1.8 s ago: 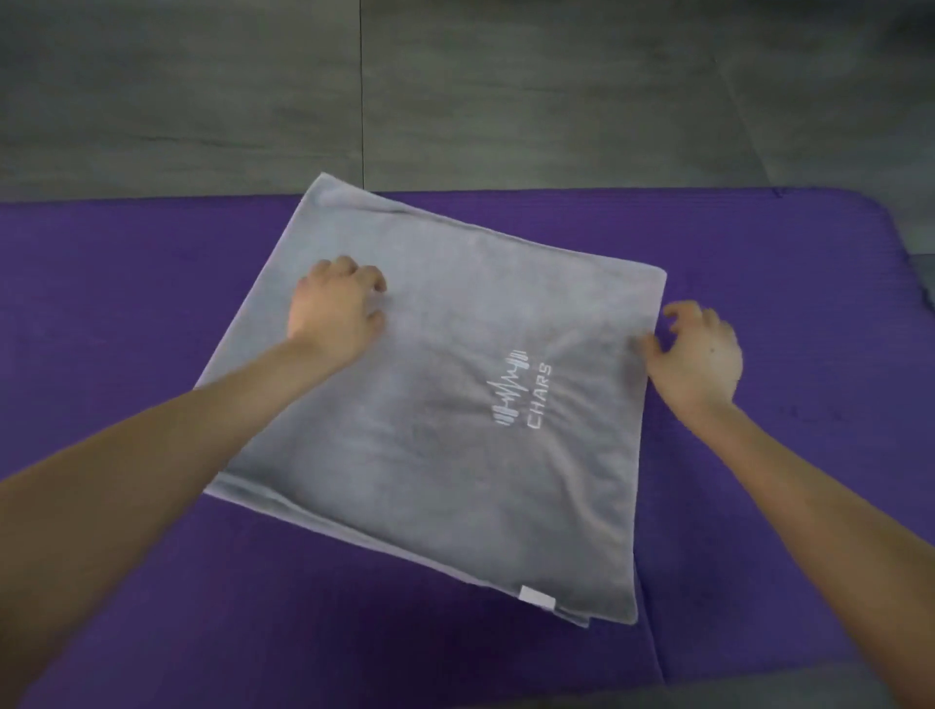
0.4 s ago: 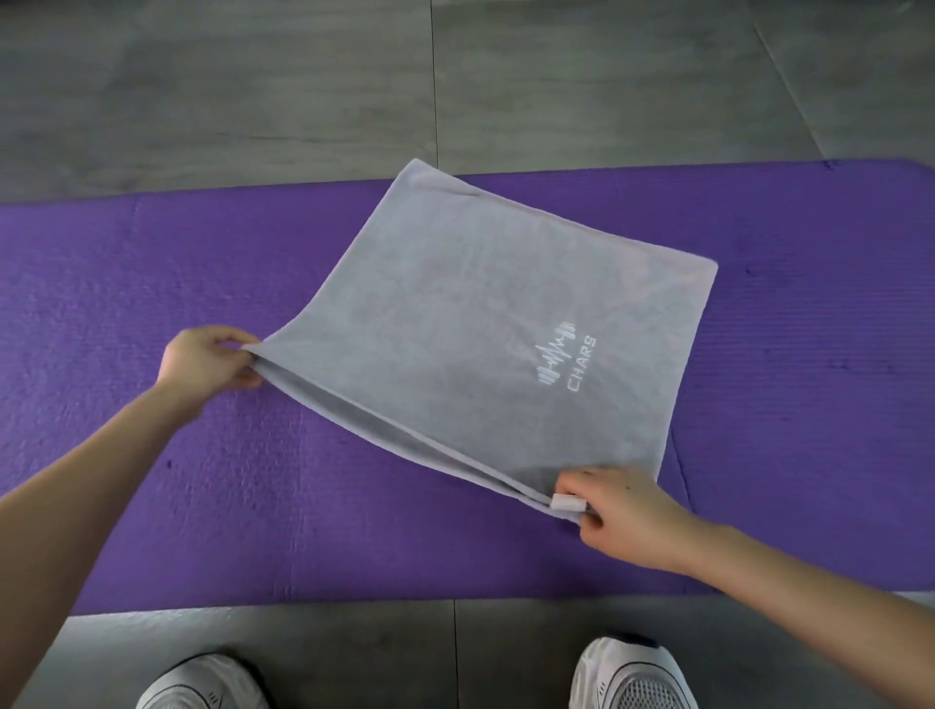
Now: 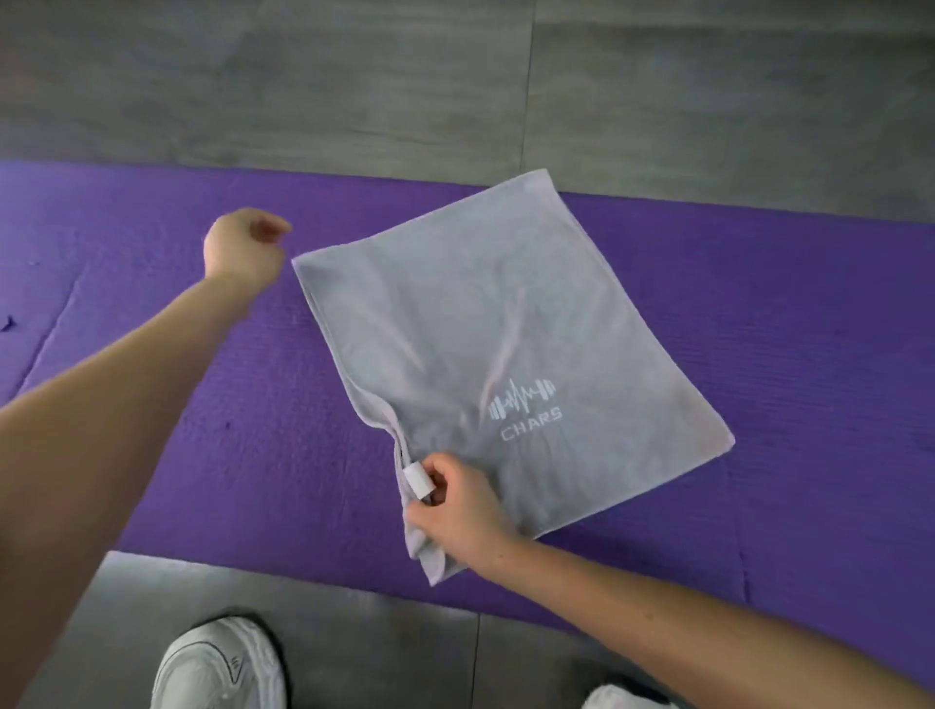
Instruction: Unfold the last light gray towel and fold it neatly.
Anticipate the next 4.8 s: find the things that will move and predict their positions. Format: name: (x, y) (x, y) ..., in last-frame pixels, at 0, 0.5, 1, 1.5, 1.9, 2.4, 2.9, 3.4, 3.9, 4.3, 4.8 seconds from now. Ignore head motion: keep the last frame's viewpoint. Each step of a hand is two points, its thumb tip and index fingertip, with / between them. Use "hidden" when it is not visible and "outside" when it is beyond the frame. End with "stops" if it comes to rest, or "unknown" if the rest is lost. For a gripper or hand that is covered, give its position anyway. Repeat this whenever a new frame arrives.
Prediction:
light gray towel: (504, 365) (492, 364) (494, 363) (534, 390) (547, 397) (519, 357) (519, 349) (514, 342) (522, 385) (537, 419) (538, 411)
left hand: (264, 250)/(284, 232) (434, 585)/(425, 566) (445, 593)/(436, 550) (421, 626)/(445, 586) (423, 482)/(437, 467) (382, 306)/(392, 307) (376, 293)/(376, 289) (446, 452)/(449, 421) (386, 441)/(417, 437) (396, 371)/(396, 366) (399, 359)/(366, 365)
right hand: (409, 506)/(411, 493) (588, 515)/(592, 498) (675, 479)/(641, 477) (714, 516)/(697, 524) (708, 406)/(695, 399) (611, 265)/(603, 253) (610, 239)/(606, 225) (636, 386)/(632, 364) (691, 434)/(661, 437) (714, 420)/(708, 408) (687, 386)/(694, 373)

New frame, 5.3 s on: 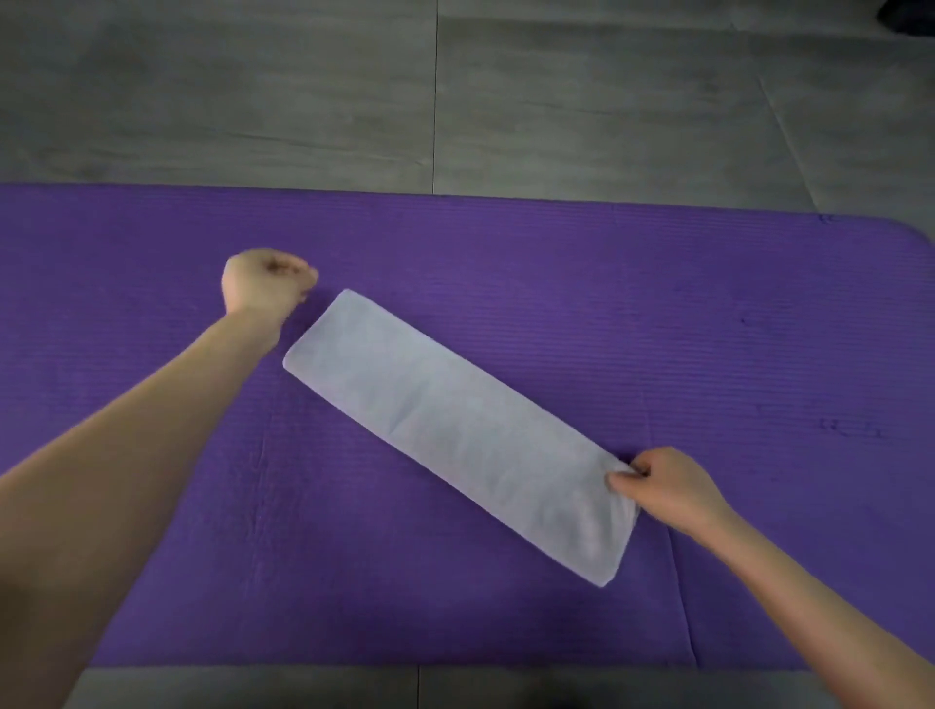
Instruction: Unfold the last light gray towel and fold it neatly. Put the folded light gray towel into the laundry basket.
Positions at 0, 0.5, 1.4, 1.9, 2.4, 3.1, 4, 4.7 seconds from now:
light gray towel: (467, 434) (463, 458) (419, 407) (415, 403) (444, 458) (417, 415) (312, 277) hidden
left hand: (315, 276)/(310, 273) (457, 579)/(496, 541) (419, 436)/(420, 435) (458, 541)/(441, 441) (445, 555)/(465, 469) (383, 408)/(392, 415) (263, 219)/(285, 269) unknown
right hand: (608, 475)/(637, 498) (593, 539)/(591, 540) (483, 423)/(492, 395) (476, 434)/(482, 395) (519, 523)/(476, 472) (439, 379)/(456, 377) (345, 249)/(351, 285) unknown

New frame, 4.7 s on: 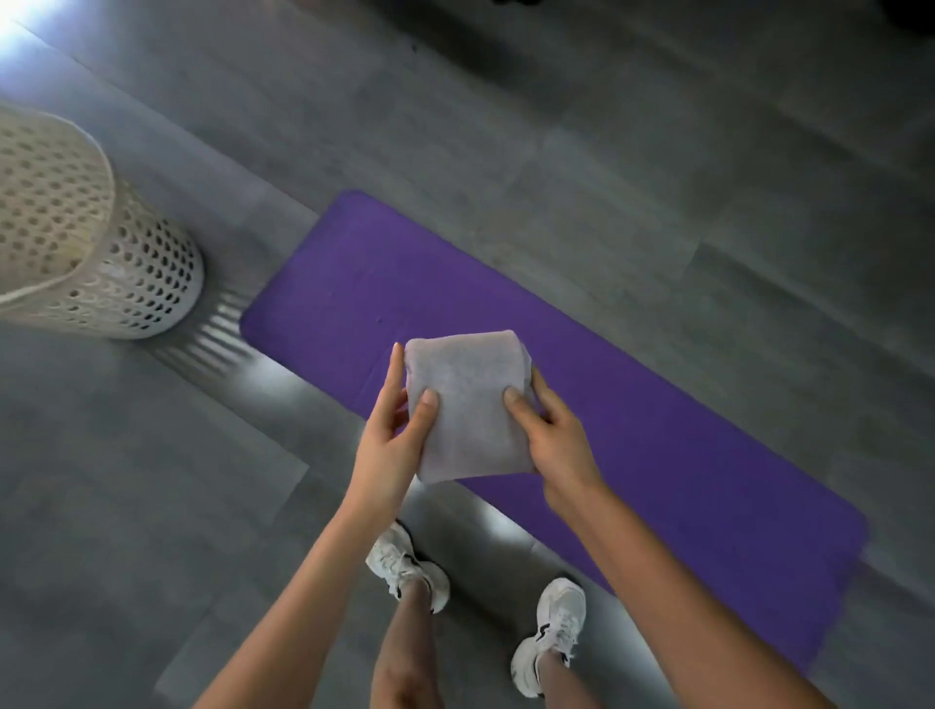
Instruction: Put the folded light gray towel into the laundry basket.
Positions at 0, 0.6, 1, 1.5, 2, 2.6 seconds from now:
light gray towel: (470, 405) outside outside outside outside (91, 222)
left hand: (443, 389)/(401, 342) outside outside outside outside (75, 213)/(83, 206)
right hand: (505, 388)/(511, 356) outside outside outside outside/(22, 206) (90, 227)/(119, 220)

